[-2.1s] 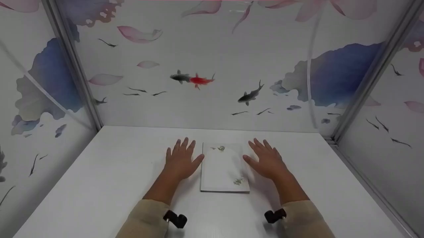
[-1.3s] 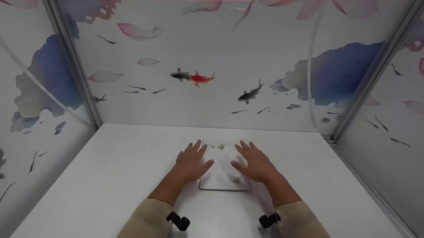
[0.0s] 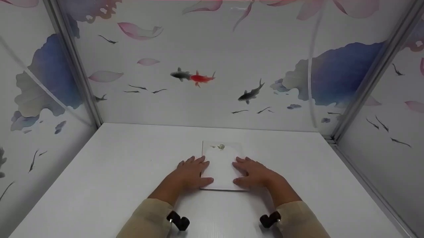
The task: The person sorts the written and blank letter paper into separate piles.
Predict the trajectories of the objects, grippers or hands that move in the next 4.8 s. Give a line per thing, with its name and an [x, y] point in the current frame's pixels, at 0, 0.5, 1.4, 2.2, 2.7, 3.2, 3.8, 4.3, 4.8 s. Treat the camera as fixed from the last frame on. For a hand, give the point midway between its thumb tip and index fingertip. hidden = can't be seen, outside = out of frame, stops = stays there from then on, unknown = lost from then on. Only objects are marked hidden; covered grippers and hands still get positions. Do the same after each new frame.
blank floral letter sheet: [224, 165] [224, 165] [224, 166] [225, 165] [231, 159] [250, 157] [272, 162] [275, 169] [275, 169]
left hand: [215, 170] [214, 171] [211, 166] [209, 160] [213, 156] [229, 160] [254, 166] [259, 169] [260, 171]
right hand: [236, 171] [236, 172] [240, 167] [246, 159] [254, 155] [272, 153] [294, 160] [298, 164] [300, 165]

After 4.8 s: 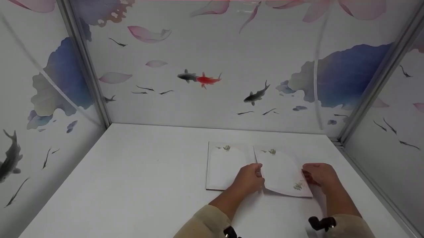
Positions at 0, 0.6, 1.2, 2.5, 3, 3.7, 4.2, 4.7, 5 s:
left hand: [265, 172] [262, 167] [237, 152] [214, 157] [220, 166] [220, 172] [220, 171] [217, 168] [216, 167]
right hand: [306, 167] [303, 162] [280, 155] [246, 161] [241, 169] [241, 176] [240, 175] [243, 171] [244, 170]

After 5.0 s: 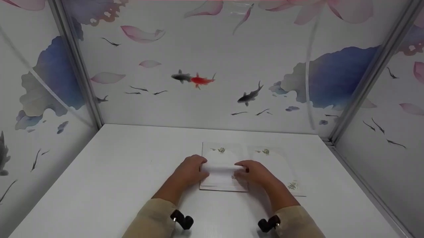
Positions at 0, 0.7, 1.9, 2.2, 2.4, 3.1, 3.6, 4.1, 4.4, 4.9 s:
blank floral letter sheet: [223, 165] [223, 165] [226, 167] [226, 166] [227, 166] [240, 162] [259, 168] [271, 167] [274, 170] [276, 172]
left hand: [210, 167] [210, 166] [210, 164] [209, 162] [209, 160] [222, 158] [242, 163] [254, 168] [258, 171] [260, 172]
right hand: [238, 169] [240, 169] [248, 159] [247, 156] [247, 157] [262, 155] [278, 157] [293, 161] [295, 163] [296, 165]

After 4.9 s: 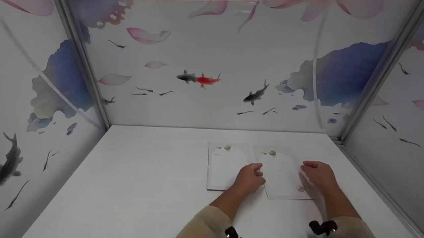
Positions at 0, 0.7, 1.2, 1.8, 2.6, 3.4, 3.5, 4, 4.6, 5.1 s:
left hand: [266, 172] [255, 161] [223, 151] [212, 152] [220, 169] [220, 170] [219, 169] [217, 167] [216, 166] [213, 159]
right hand: [304, 165] [281, 154] [260, 151] [251, 154] [242, 171] [243, 173] [243, 172] [245, 172] [246, 171] [252, 165]

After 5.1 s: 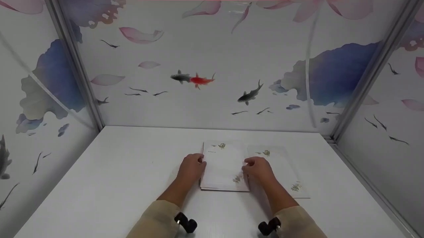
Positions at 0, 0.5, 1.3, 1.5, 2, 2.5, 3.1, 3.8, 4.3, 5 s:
written floral letter sheet: [224, 164] [222, 161] [194, 162] [186, 163] [175, 164] [172, 166] stops
left hand: [208, 159] [204, 158] [177, 157] [169, 158] [159, 159] [155, 161] [166, 154] [201, 153] [210, 152] [216, 169]
right hand: [246, 165] [244, 163] [218, 162] [211, 162] [200, 165] [198, 167] [205, 161] [236, 155] [247, 155] [238, 169]

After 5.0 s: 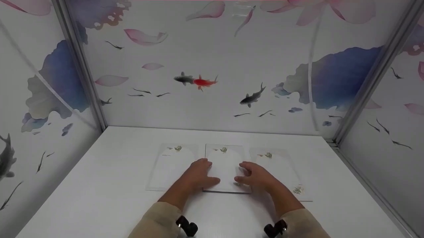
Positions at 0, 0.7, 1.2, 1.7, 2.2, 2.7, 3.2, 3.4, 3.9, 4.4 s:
blank floral letter sheet: [227, 168] [227, 168] [226, 168] [226, 167] [225, 169] [227, 167] [229, 167] [236, 166] [261, 167] [275, 171]
left hand: [218, 171] [218, 174] [216, 172] [215, 170] [214, 167] [212, 163] [213, 161] [219, 159] [242, 163] [259, 169]
right hand: [240, 172] [239, 176] [240, 174] [242, 172] [243, 170] [249, 166] [253, 163] [260, 160] [283, 161] [298, 166]

